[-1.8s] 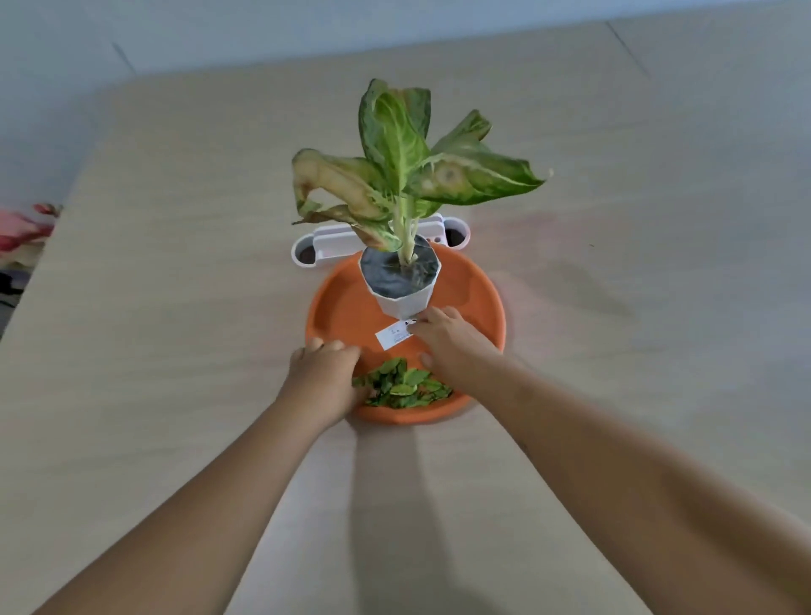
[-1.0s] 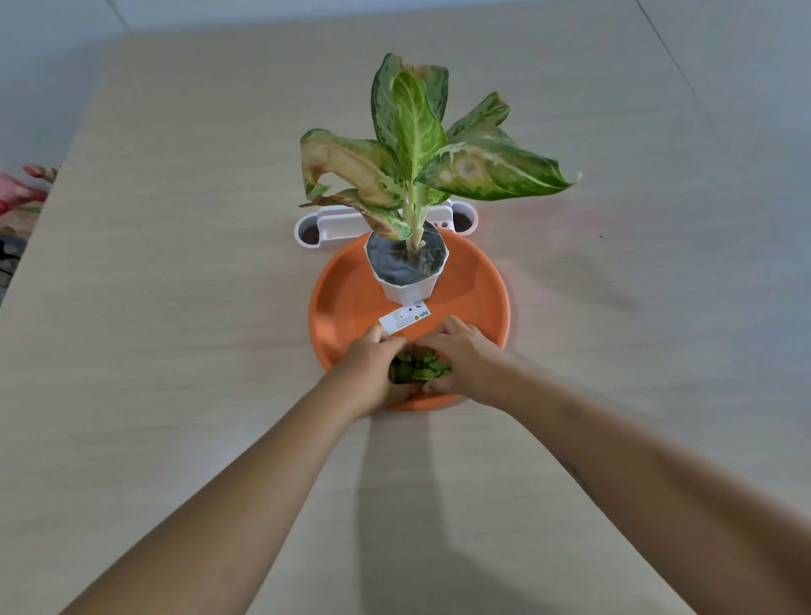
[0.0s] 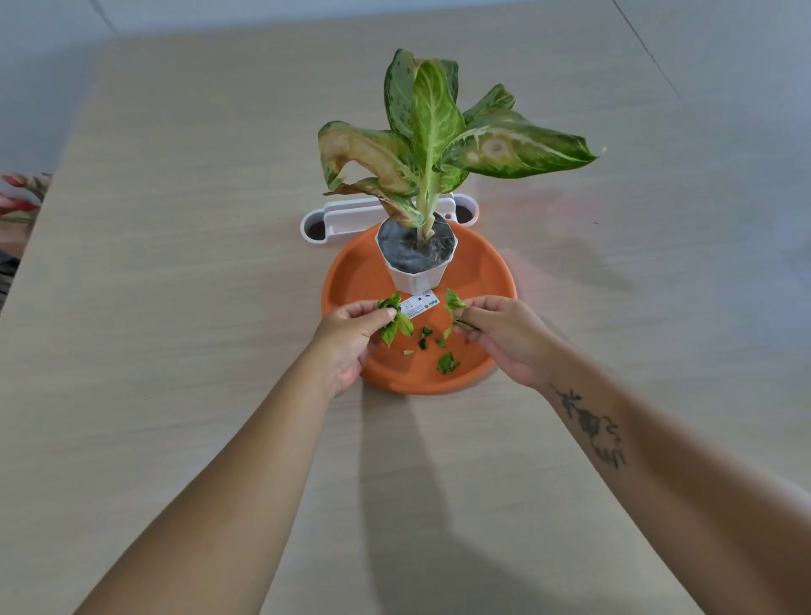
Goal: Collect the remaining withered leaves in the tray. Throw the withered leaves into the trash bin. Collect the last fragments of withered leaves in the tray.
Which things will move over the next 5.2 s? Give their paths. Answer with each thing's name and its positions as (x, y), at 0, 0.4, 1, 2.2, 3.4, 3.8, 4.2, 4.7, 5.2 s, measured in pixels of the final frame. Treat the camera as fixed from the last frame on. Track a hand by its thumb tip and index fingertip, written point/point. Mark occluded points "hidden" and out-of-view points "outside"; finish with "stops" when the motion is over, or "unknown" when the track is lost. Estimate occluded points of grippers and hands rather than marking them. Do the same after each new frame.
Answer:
bunch of green leaves: (394, 320) (426, 327) (768, 477) outside hidden hidden hidden hidden hidden
bunch of green leaves: (455, 311) (498, 315) outside outside hidden hidden hidden hidden hidden
small green leaf fragment: (447, 363) (447, 363) (447, 363) (447, 363) (447, 363) (447, 363) (447, 363) (434, 354) (447, 336)
left hand: (395, 313)/(393, 306) (427, 320)/(429, 315) (777, 479)/(792, 479) outside (607, 498)/(592, 495) (407, 369)/(404, 324) (413, 360)/(421, 316) (426, 342)/(424, 337) (406, 349)/(408, 344)
right hand: (454, 314)/(455, 313) (496, 309)/(493, 307) outside outside (728, 537)/(724, 534) (489, 381)/(482, 348) (449, 352)/(437, 327) (439, 347)/(439, 348) (453, 340)/(453, 339)

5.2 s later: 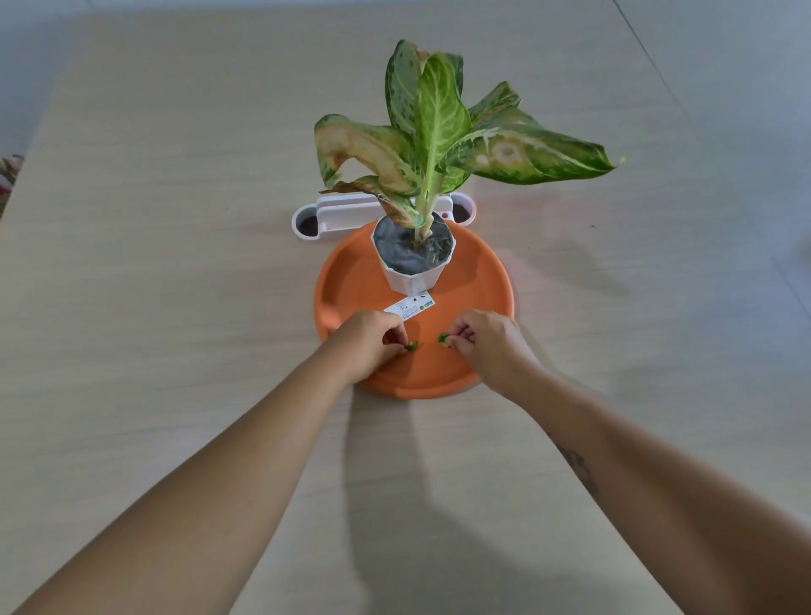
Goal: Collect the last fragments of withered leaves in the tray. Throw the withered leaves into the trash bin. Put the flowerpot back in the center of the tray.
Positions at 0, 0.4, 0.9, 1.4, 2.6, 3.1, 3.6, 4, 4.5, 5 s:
small dark green leaf fragment: (412, 346) (420, 347) (424, 341) (569, 378) outside hidden hidden hidden hidden hidden
small green leaf fragment: (444, 339) (454, 335) (467, 330) (617, 383) outside hidden hidden hidden hidden hidden
left hand: (401, 351)/(403, 347) (411, 352)/(415, 345) (420, 341)/(418, 339) (566, 383)/(560, 385) outside outside outside (649, 591)/(616, 534) (419, 444)/(364, 383) (389, 398)/(337, 327)
right hand: (449, 343)/(449, 342) (459, 340)/(462, 341) (474, 332)/(478, 335) (628, 395)/(633, 399) outside outside outside (796, 562)/(775, 555) (469, 357)/(474, 301) (385, 269)/(401, 223)

